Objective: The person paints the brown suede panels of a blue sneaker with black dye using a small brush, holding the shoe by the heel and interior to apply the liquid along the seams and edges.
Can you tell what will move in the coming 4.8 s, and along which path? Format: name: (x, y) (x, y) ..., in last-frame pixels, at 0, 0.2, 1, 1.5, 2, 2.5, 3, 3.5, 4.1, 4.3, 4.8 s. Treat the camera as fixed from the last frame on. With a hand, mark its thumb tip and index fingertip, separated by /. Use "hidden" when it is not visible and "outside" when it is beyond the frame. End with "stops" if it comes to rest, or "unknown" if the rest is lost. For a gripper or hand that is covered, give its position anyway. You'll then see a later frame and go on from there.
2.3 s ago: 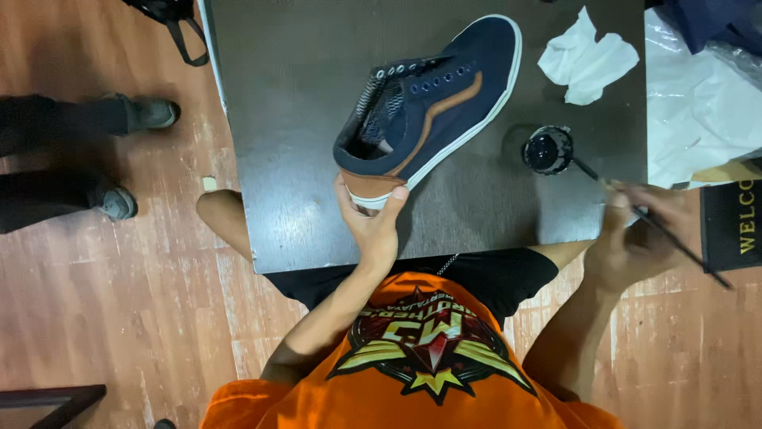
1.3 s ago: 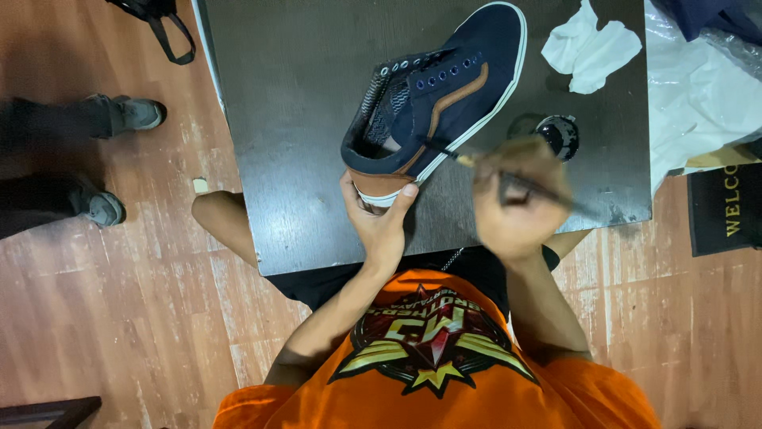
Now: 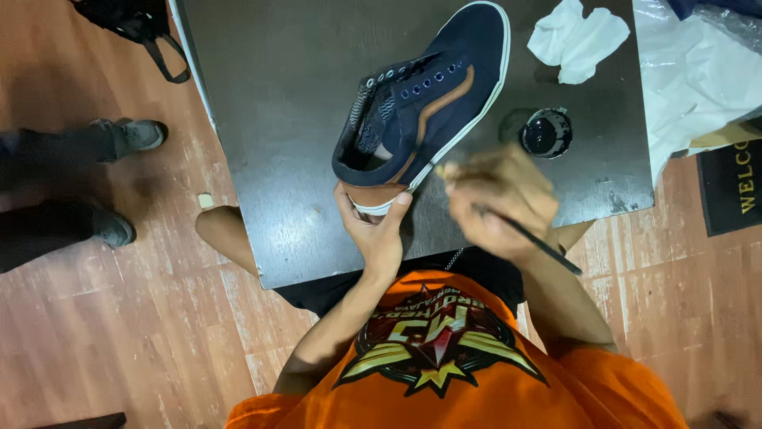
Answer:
navy sneaker with brown stripe: (420, 106) (422, 106) (403, 98) (410, 101) stops
small black-handled paintbrush: (494, 213) (516, 196) (608, 178) (617, 168) (637, 169) (605, 157) (493, 140) (506, 137) (504, 143) (502, 146) (484, 173)
left hand: (415, 193)/(356, 168) (416, 194)/(358, 170) (368, 182)/(345, 159) (382, 176)/(345, 159) (387, 179)/(349, 163) (384, 186)/(337, 158) (389, 184)/(336, 162) stops
right hand: (458, 186)/(453, 200) (470, 173)/(468, 178) (588, 153)/(585, 157) (587, 144)/(583, 147) (600, 147)/(604, 150) (596, 142)/(612, 147) (445, 133)/(457, 130) (460, 123)/(466, 125) (450, 126)/(450, 134) (457, 124)/(452, 136) (430, 158)/(432, 167)

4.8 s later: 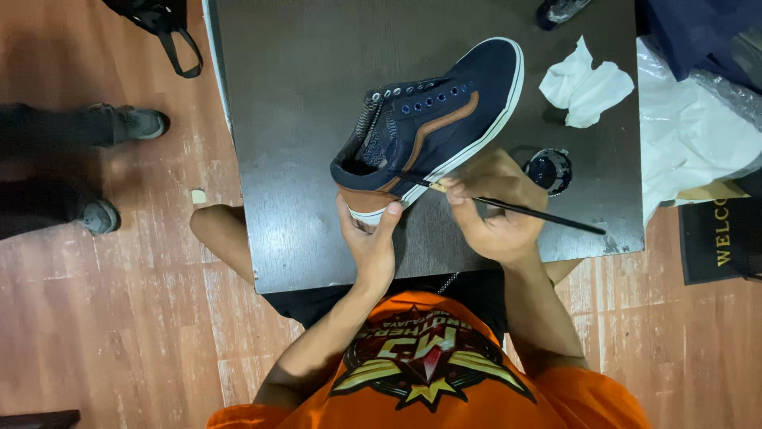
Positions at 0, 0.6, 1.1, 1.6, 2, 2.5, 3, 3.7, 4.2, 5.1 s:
small black-handled paintbrush: (499, 204) (515, 179) (530, 137) (536, 141) (538, 141) (537, 154) (518, 214) (494, 240) (505, 216) (618, 160)
right hand: (448, 183)/(449, 192) (462, 165)/(459, 169) (476, 130)/(479, 132) (486, 124)/(488, 128) (493, 121)/(493, 127) (485, 130)/(485, 137) (477, 169)/(453, 174) (443, 213)/(441, 224) (469, 191)/(466, 199) (593, 130)/(605, 138)

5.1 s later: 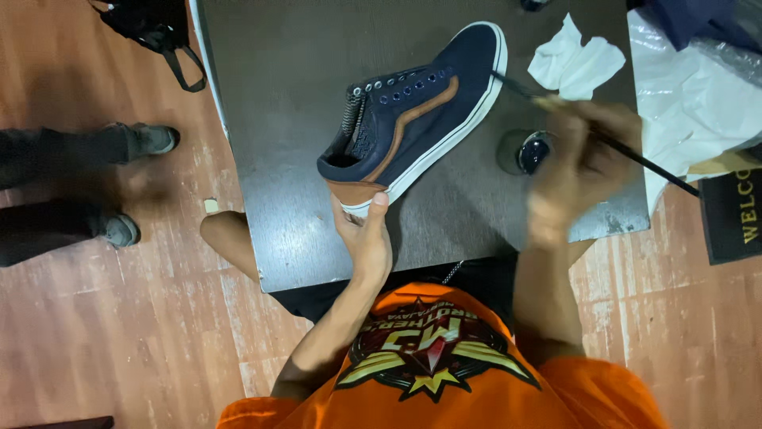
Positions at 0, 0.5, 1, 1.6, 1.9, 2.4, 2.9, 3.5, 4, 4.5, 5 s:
navy sneaker with brown stripe: (412, 119) (351, 142) (382, 145) (390, 144) (384, 124) stops
small black-handled paintbrush: (593, 132) (633, 184) (631, 175) (622, 172) (626, 167) outside outside outside outside outside outside
left hand: (381, 194)/(345, 165) (267, 123)/(287, 89) (342, 47)/(366, 29) (322, 51)/(371, 29) (315, 48)/(315, 28) (320, 44)/(342, 68) (321, 49)/(345, 62) (330, 53)/(341, 54) stops
right hand: (566, 105)/(578, 111) (620, 168)/(626, 169) (607, 159)/(608, 156) (597, 157)/(595, 158) (601, 156)/(604, 152) outside outside outside outside outside outside

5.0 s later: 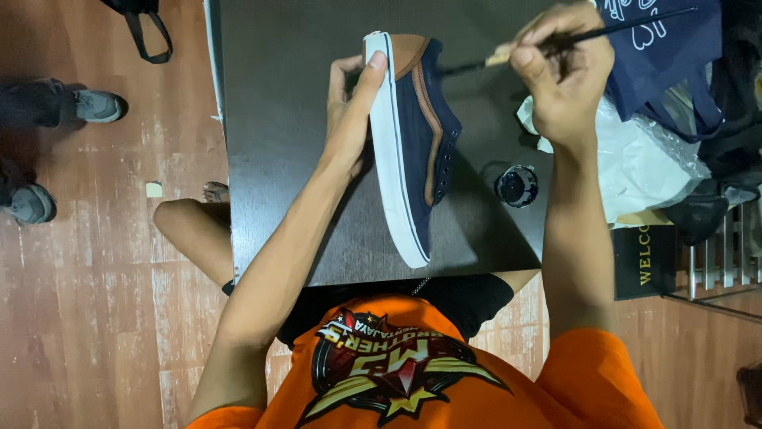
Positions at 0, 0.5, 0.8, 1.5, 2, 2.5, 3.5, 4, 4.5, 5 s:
small black-handled paintbrush: (563, 42) (553, 45) (561, 67) (556, 83) (554, 93) (567, 93) (543, 19) (551, 3) (545, 7) (548, 15)
right hand: (517, 46)/(530, 39) (498, 42)/(511, 47) (503, 75)/(517, 78) (500, 87)/(510, 90) (500, 89)/(511, 106) (518, 100)/(524, 107) (515, 16)/(516, 23) (520, 5)/(517, 11) (514, 6)/(511, 13) (539, 3)/(536, 4)

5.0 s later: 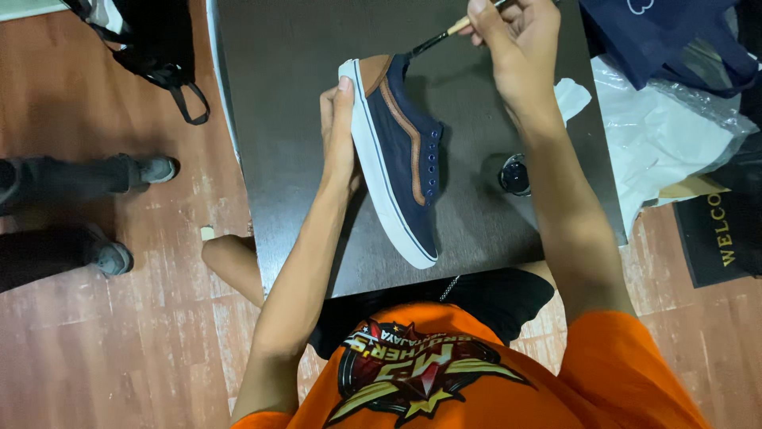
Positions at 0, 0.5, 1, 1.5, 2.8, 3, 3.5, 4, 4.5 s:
navy sneaker with brown stripe: (393, 156) (386, 157) (383, 157) (383, 147) (386, 203) (394, 203) (392, 164) (392, 157) (371, 146)
small black-handled paintbrush: (486, 10) (605, 103) (589, 200) (576, 204) (588, 204) (585, 201) (587, 200) (626, 170) (534, 198)
left hand: (343, 82)/(355, 98) (333, 81)/(376, 72) (334, 86)/(373, 69) (318, 95)/(359, 61) (302, 233)/(330, 219) (312, 227)/(374, 231) (328, 211)/(387, 203) (339, 208)/(391, 201) (339, 190)/(376, 191)
right hand: (474, 1)/(474, 3) (582, 93)/(588, 93) (568, 185)/(561, 184) (559, 188)/(547, 185) (556, 187)/(555, 188) (556, 186)/(554, 187) (559, 183)/(559, 182) (629, 162)/(633, 160) (530, 190)/(541, 188)

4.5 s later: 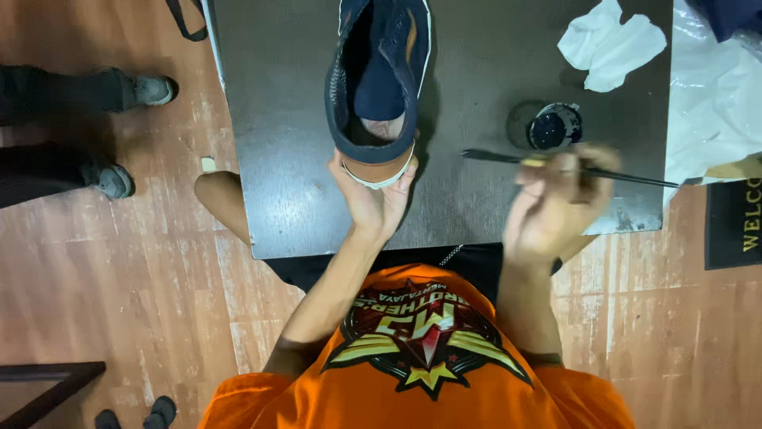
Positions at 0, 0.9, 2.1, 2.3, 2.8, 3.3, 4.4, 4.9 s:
small black-handled paintbrush: (570, 169) (531, 165) (537, 161) (536, 186) (537, 190) (537, 194) (530, 190) (534, 163)
left hand: (336, 136)/(379, 141) (348, 145)/(386, 150) (354, 154)/(399, 151) (356, 156)/(399, 154) (358, 155)/(401, 148) (358, 157)/(397, 144) (354, 152)/(393, 143) (346, 146)/(391, 150)
right hand: (567, 158)/(582, 157) (508, 151)/(525, 145) (505, 146)/(517, 145) (508, 170)/(516, 166) (500, 177)/(512, 179) (505, 182)/(517, 185) (498, 178)/(507, 182) (505, 154)/(519, 155)

